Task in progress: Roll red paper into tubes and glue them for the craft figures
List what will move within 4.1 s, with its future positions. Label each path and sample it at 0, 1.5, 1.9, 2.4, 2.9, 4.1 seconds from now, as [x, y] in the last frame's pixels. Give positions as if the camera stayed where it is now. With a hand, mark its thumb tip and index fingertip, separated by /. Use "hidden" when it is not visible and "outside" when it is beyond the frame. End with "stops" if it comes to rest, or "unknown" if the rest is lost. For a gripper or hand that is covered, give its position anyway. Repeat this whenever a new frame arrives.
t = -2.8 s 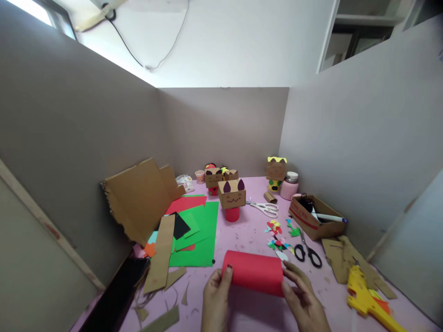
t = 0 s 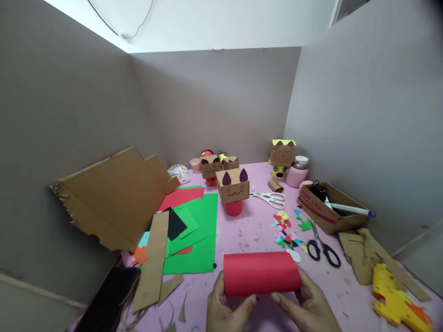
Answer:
long red paper tube: [262, 274] [248, 265] [242, 261] [238, 261] [219, 257] [191, 255]
cardboard cat head box with purple ears: [233, 186] [233, 186] [233, 186] [233, 186] [233, 186] [254, 196]
left hand: [254, 292]/[244, 272] [227, 266]/[230, 265] [215, 260]/[221, 261] [208, 258]/[201, 250] [193, 252]/[182, 247] [171, 251]/[163, 251]

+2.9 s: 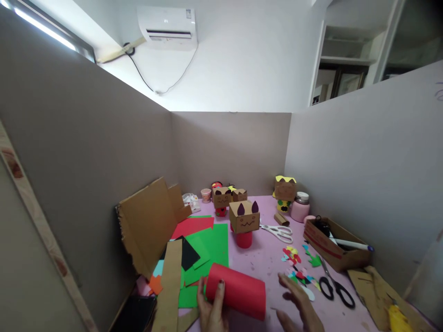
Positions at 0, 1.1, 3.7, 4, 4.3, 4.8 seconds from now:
long red paper tube: [236, 290] [206, 287] [206, 282] stops
cardboard cat head box with purple ears: [244, 218] [267, 226] [293, 265] [292, 267] [296, 269] [298, 266]
short red paper tube: [244, 239] [244, 239] [276, 293] [277, 294] [280, 295] [284, 300]
left hand: [214, 279]/[200, 275] [191, 277]/[180, 280] [292, 300]/[265, 254] [288, 298]/[284, 263] [290, 307]/[274, 262] [297, 313]/[264, 260]

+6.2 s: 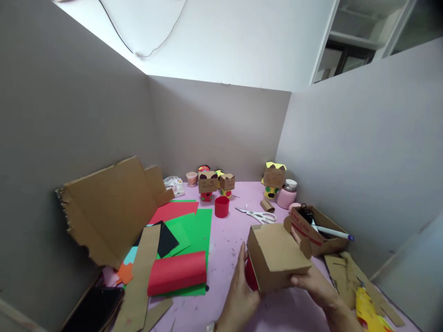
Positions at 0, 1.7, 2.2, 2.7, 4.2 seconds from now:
cardboard cat head box with purple ears: [278, 256] [272, 250] [273, 251] [279, 255] [313, 324]
short red paper tube: [251, 275] [264, 287] [258, 286] [256, 284] hidden
left hand: [269, 284]/[242, 244] [250, 271]/[238, 247] [275, 292]/[243, 250] [275, 298]/[248, 241] outside/[264, 324]
right hand: [292, 275]/[285, 233] [304, 274]/[295, 254] [299, 277]/[293, 253] [301, 272]/[296, 221] [348, 319]/[320, 331]

